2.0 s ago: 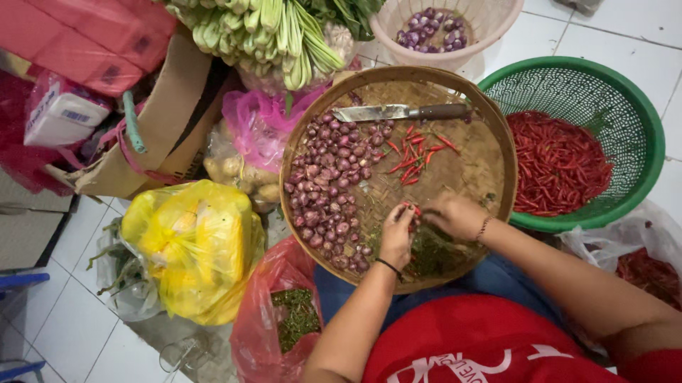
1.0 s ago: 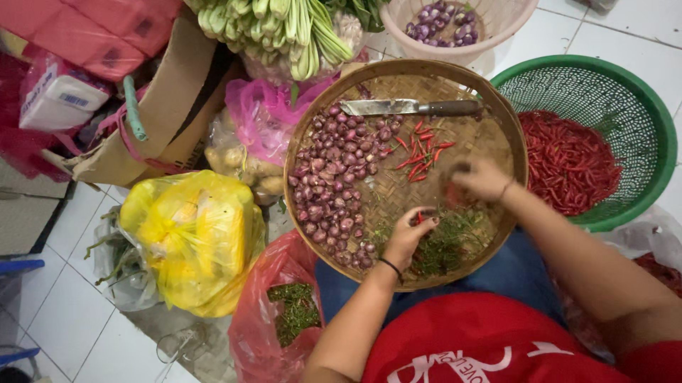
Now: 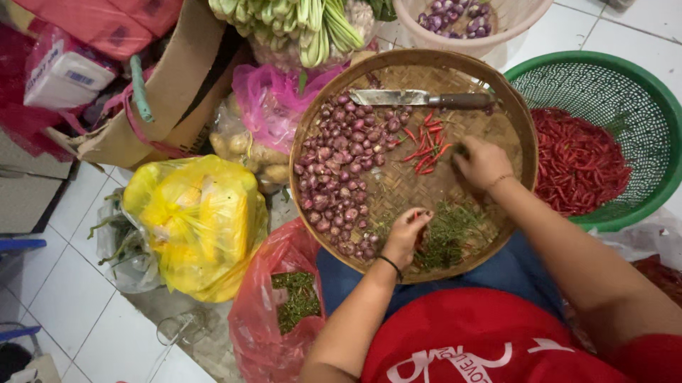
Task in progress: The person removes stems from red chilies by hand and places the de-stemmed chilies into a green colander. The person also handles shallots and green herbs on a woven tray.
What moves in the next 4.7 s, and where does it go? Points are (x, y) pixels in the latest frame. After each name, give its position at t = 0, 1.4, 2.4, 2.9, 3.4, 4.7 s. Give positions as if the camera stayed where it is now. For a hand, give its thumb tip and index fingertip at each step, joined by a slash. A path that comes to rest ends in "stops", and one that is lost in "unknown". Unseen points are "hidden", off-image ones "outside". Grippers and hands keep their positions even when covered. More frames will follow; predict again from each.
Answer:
handful of red chilies: (420, 226) (406, 216) (408, 230) (418, 218) (443, 194) hidden
left hand: (428, 216)/(429, 213) (424, 212)/(425, 206) (412, 218)/(414, 215) (416, 205)/(421, 210) (457, 191)/(459, 191) (404, 212)/(405, 201)
right hand: (455, 157)/(456, 146) (446, 179)/(446, 171) (451, 176)/(450, 169) (435, 221)/(433, 214) (456, 195)/(453, 192) (460, 180)/(461, 171)

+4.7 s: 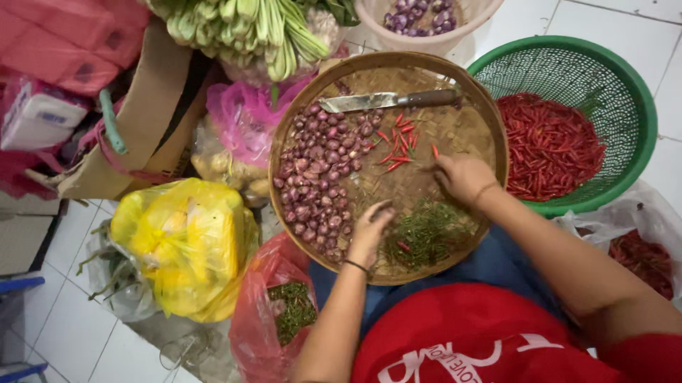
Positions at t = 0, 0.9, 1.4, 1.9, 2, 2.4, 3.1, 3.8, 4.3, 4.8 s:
handful of red chilies: hidden (397, 227) (387, 223) (395, 228) (394, 224) (376, 227) (383, 218) (380, 231) (390, 226) (393, 237)
orange-red chili: (435, 151) (424, 160) (382, 219) hidden hidden hidden hidden hidden hidden hidden
left hand: (388, 213)/(389, 203) (394, 214)/(396, 206) (381, 209)/(385, 214) (391, 211)/(392, 205) (391, 209)/(394, 206) (371, 218)/(374, 215) (395, 217)/(392, 209) (379, 221)/(382, 213) (406, 224)/(404, 218) (394, 227)/(399, 226)
right hand: (439, 176)/(440, 167) (435, 167)/(439, 161) (411, 212)/(410, 202) (411, 197)/(413, 189) (407, 217)/(403, 210) (396, 182)/(394, 175) (391, 209)/(390, 205) (386, 168)/(383, 160) (404, 210)/(406, 213) (413, 154)/(412, 147)

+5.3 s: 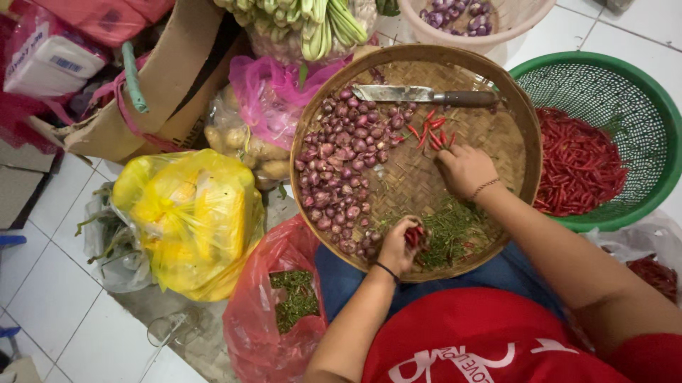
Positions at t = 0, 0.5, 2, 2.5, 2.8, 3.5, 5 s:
handful of red chilies: (413, 235) (408, 234) (524, 181) hidden hidden hidden hidden
left hand: (412, 223)/(417, 221) (403, 214)/(411, 220) (541, 159)/(540, 157) (454, 173)/(461, 167) (401, 201)/(405, 199) (405, 208)/(413, 210) (406, 203)/(412, 211)
right hand: (440, 165)/(442, 159) (420, 171)/(425, 164) (424, 210)/(420, 208) (457, 197)/(459, 191) (484, 143)/(486, 137) (451, 153)/(457, 149) (429, 221)/(427, 213)

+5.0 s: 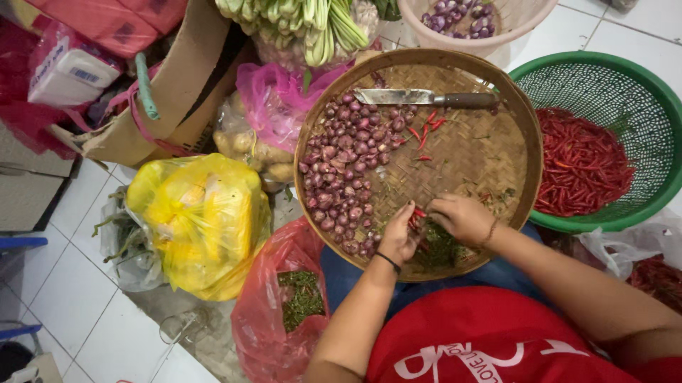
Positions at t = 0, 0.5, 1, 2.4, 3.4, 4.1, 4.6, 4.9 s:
handful of red chilies: (416, 217) (404, 216) (406, 217) (553, 161) hidden hidden hidden hidden
handful of red chilies: hidden hidden hidden hidden hidden (428, 199) (419, 226) (422, 216)
left hand: (410, 203)/(416, 211) (397, 201)/(403, 203) (406, 201)/(410, 197) (568, 166)/(563, 151) (415, 138)/(412, 130) (430, 205)/(430, 197) (421, 216)/(426, 209) (440, 216)/(436, 204)
right hand: (431, 220)/(430, 213) (425, 158)/(426, 150) (430, 194)/(425, 192) (611, 219)/(607, 213) (581, 200)/(570, 186) (441, 207)/(443, 205) (450, 165)/(448, 158) (456, 189)/(456, 181)

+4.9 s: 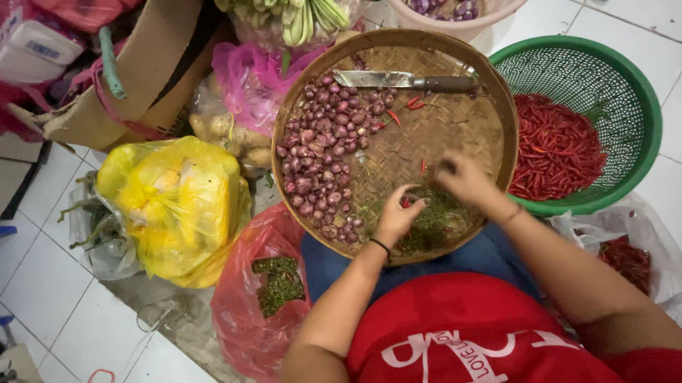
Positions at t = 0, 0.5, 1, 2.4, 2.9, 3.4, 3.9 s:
handful of red chilies: (406, 202) (403, 210) (393, 205) (391, 215) (383, 214) (405, 219) (415, 230)
left hand: (424, 202)/(420, 190) (408, 206)/(412, 196) (390, 192)/(393, 192) (388, 201)/(391, 199) (377, 196)/(384, 201) (414, 213)/(411, 208) (418, 229)/(420, 229)
right hand: (440, 174)/(440, 166) (433, 167)/(427, 155) (407, 200)/(407, 192) (400, 211)/(397, 208) (395, 120)/(399, 108) (416, 205)/(413, 204) (427, 214)/(426, 211)

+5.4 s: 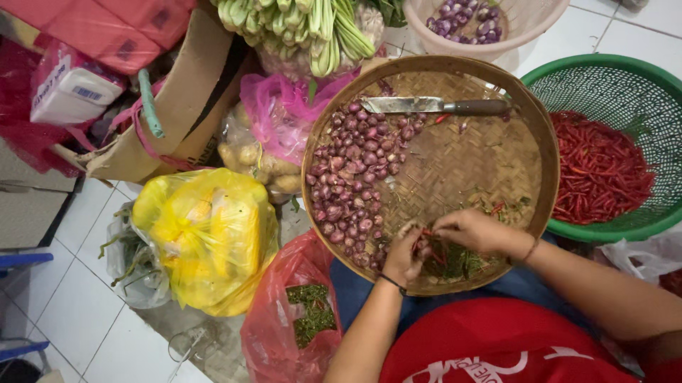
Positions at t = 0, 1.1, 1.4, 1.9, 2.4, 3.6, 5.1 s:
handful of red chilies: (420, 244) (429, 232) (424, 232) hidden hidden hidden hidden
pile of green chili stems: (456, 259) (456, 259) (456, 259) (456, 259) (456, 259) (456, 259) (422, 243)
left hand: (421, 227)/(422, 228) (445, 233)/(446, 231) (434, 229)/(435, 230) (598, 143)/(594, 115) (385, 227)/(374, 203) (424, 250)/(405, 218) (419, 263)/(414, 244)
right hand: (440, 236)/(436, 237) (450, 225)/(447, 220) (462, 229)/(462, 222) (489, 236)/(484, 218) (485, 213)/(472, 181) (487, 218)/(479, 209) (483, 259)/(427, 243)

